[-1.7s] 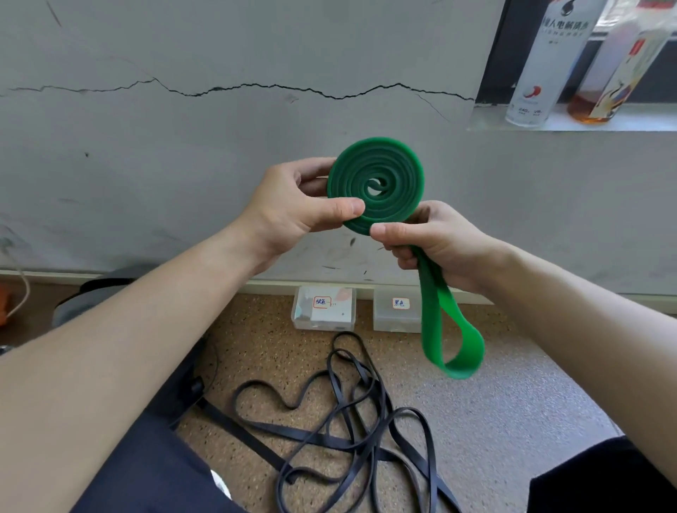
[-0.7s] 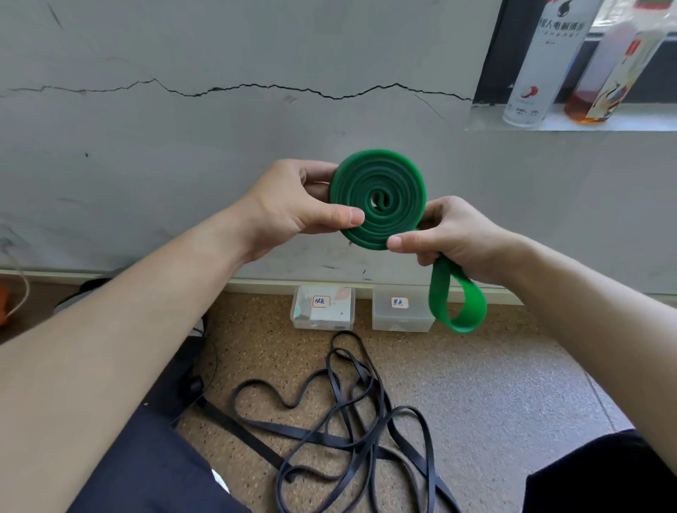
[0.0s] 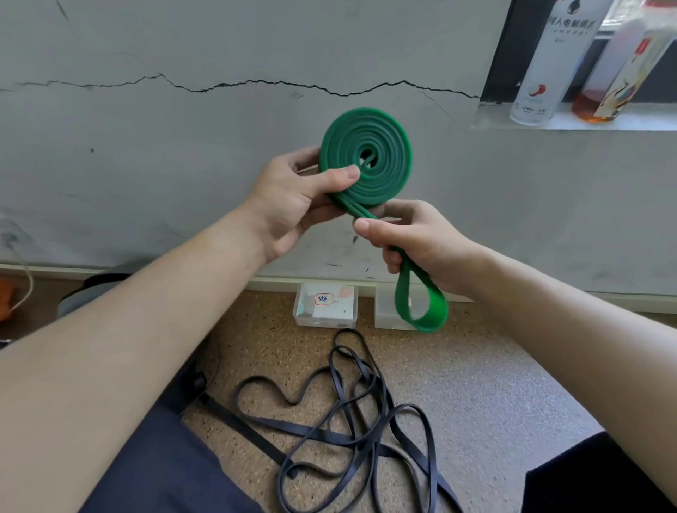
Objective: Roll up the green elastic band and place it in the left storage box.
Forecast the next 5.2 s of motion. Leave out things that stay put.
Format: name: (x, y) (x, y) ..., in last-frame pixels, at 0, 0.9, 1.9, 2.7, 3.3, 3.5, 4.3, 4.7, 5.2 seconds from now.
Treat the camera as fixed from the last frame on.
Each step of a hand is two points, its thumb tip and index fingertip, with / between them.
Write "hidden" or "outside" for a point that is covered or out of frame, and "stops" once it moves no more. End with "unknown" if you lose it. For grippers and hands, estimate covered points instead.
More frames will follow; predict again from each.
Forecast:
green elastic band: (367, 159) (393, 165) (391, 155) (380, 190) (393, 235) (389, 237) (377, 298) (376, 333) (354, 331)
left hand: (354, 178)/(358, 162) (379, 192)/(377, 177) (386, 182)/(381, 166) (369, 210)/(369, 174) (376, 263)/(392, 209) (369, 268)/(389, 214) (355, 300)/(391, 280) (309, 333)/(315, 308) (311, 323)/(326, 302)
right hand: (356, 223)/(356, 228) (367, 214)/(372, 217) (363, 209)/(375, 215) (409, 237)/(399, 213) (435, 267)/(392, 230) (432, 209)/(392, 233) (366, 302)/(369, 278) (357, 331)/(382, 307) (345, 322)/(361, 316)

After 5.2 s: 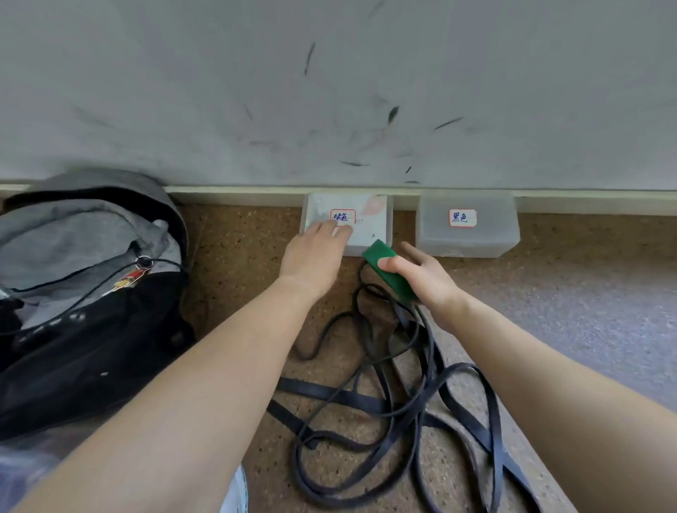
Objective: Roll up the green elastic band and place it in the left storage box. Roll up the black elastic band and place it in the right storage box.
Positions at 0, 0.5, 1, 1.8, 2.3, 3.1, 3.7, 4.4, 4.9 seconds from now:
green elastic band: (389, 271) (383, 259) (392, 271) (334, 220) (335, 227) (338, 231) (350, 252) stops
clear plastic box with hinged lid: (347, 225) (346, 221) (358, 224) (343, 227) (344, 234) (346, 236) (346, 247) stops
black elastic band: (402, 397) (402, 397) (402, 397) (402, 397) (402, 397) (402, 397) (407, 392) (419, 387) (575, 457)
left hand: (324, 256)/(345, 224) (333, 245)/(353, 217) (352, 232)/(349, 224) (307, 223)/(308, 179) (307, 254)/(314, 200) (305, 246)/(307, 203) (369, 300)/(349, 271) (363, 313)/(356, 302) (479, 299)/(377, 177)
right hand: (378, 262)/(399, 243) (376, 254)/(391, 241) (387, 276)/(386, 247) (320, 239)/(347, 204) (321, 251)/(351, 214) (326, 241)/(347, 224) (410, 298)/(411, 281) (431, 281)/(411, 284) (493, 80)/(429, 115)

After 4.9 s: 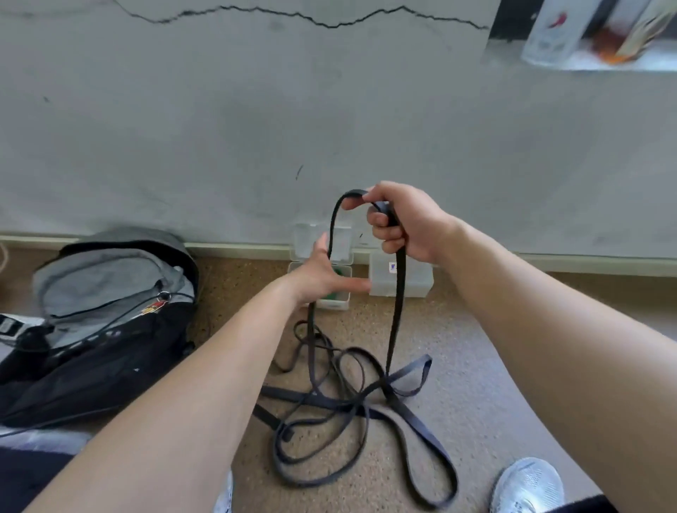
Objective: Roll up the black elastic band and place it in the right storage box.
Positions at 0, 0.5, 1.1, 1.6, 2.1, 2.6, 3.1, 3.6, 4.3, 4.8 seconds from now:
black elastic band: (394, 323) (394, 287) (382, 249) (475, 102) (636, 22) (345, 262) (370, 289) (383, 257) (388, 246) (401, 221)
left hand: (377, 286)/(334, 235) (355, 142)/(371, 158) (207, 24)/(229, 34) (277, 59)/(291, 81) (317, 81)/(315, 101) (362, 165)/(346, 171) (384, 219)/(367, 227) (373, 136)/(353, 134) (348, 154)/(337, 150) (365, 139)/(355, 130)
right hand: (367, 199)/(347, 209) (419, 93)/(403, 132) (391, 272)/(382, 292) outside outside (431, 184)/(421, 157) (340, 179)/(344, 198) (344, 198)/(353, 209) (351, 163)/(348, 190) (360, 146)/(363, 171)

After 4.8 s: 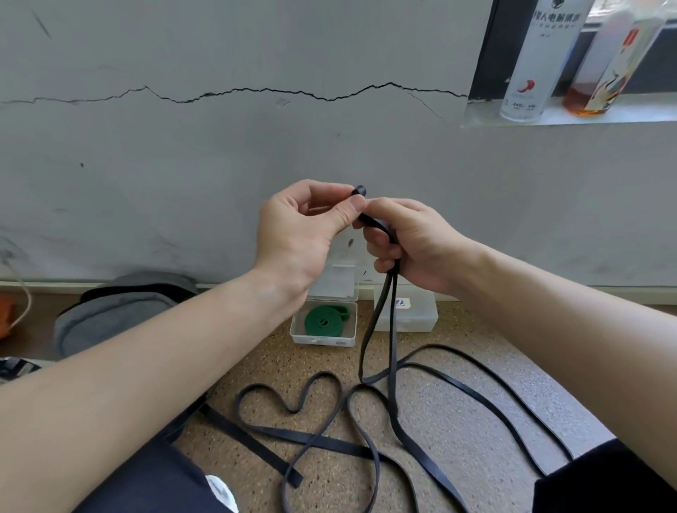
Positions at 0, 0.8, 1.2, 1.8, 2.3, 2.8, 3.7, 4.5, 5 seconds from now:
black elastic band: (392, 275) (408, 283) (402, 270) (414, 282) (398, 260) (408, 272) (378, 229) (376, 205) (352, 219)
left hand: (359, 202)/(350, 195) (363, 231)/(362, 215) (359, 223)/(348, 204) (355, 246)/(370, 213) (374, 226)/(375, 207) (362, 263)/(370, 244) (372, 218)/(371, 201) (377, 219)/(372, 195) (355, 230)/(355, 212)
right hand: (356, 206)/(359, 227) (369, 221)/(365, 241) (357, 214)/(352, 241) (345, 241)/(362, 268) (371, 211)/(364, 240) (360, 243)/(375, 270) (373, 197)/(372, 231) (382, 191)/(374, 228) (366, 249)/(365, 242)

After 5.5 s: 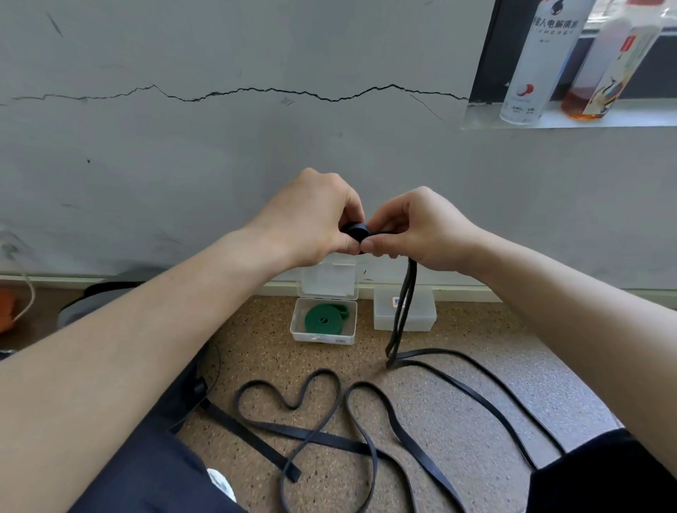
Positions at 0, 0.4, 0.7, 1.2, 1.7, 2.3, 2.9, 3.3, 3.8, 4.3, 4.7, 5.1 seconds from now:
black elastic band: (358, 232) (361, 189) (359, 190) (365, 226) (361, 183) (366, 220) (361, 187) (372, 219) (367, 188) (364, 195) (365, 205) (358, 179)
left hand: (366, 246)/(363, 228) (365, 196)/(356, 183) (361, 195)/(357, 180) (366, 232)/(369, 219) (362, 187)/(361, 177) (368, 224)/(370, 212) (363, 192)/(362, 183) (373, 224)/(370, 212) (366, 196)/(367, 190) (367, 202)/(363, 190) (367, 208)/(361, 202) (356, 178)/(351, 175)
right hand: (361, 247)/(366, 243) (363, 202)/(367, 212) (372, 231)/(372, 222) (366, 242)/(375, 240) (359, 208)/(366, 216) (365, 238)/(375, 235) (364, 222)/(367, 217) (367, 244)/(378, 237) (358, 211)/(361, 213) (381, 221)/(386, 221) (365, 225)/(377, 229) (351, 208)/(359, 217)

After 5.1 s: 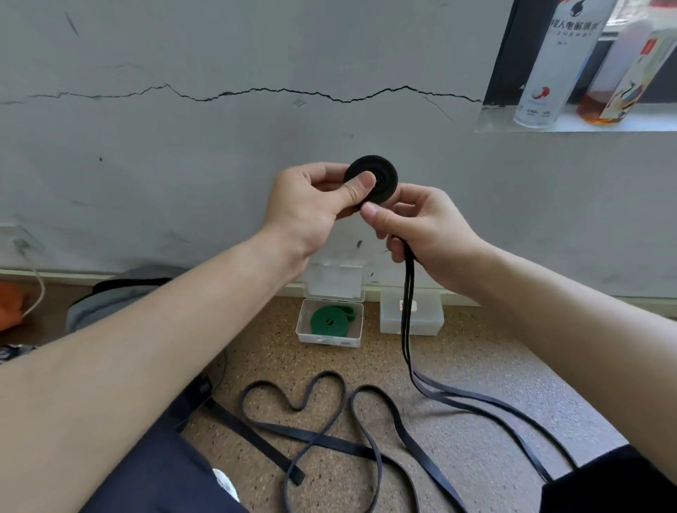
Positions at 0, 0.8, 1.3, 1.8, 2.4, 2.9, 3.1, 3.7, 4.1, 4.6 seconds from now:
black elastic band: (371, 181) (376, 187) (362, 188) (372, 208) (378, 198) (378, 212) (382, 195) (378, 211) (385, 228) (375, 204)
left hand: (370, 180)/(364, 177) (387, 194)/(379, 184) (361, 197)/(361, 184) (374, 215)/(371, 196) (372, 203)/(369, 192) (372, 217)/(372, 203) (377, 208)/(371, 191) (371, 220)/(369, 204) (377, 234)/(378, 220) (370, 211)/(367, 199)
right hand: (363, 211)/(371, 219) (374, 216)/(378, 219) (378, 231)/(381, 227) (373, 236)/(375, 228) (378, 233)/(377, 228) (368, 237)/(375, 238) (368, 222)/(374, 224) (379, 245)/(383, 241) (371, 260)/(375, 249) (371, 250)/(372, 236)

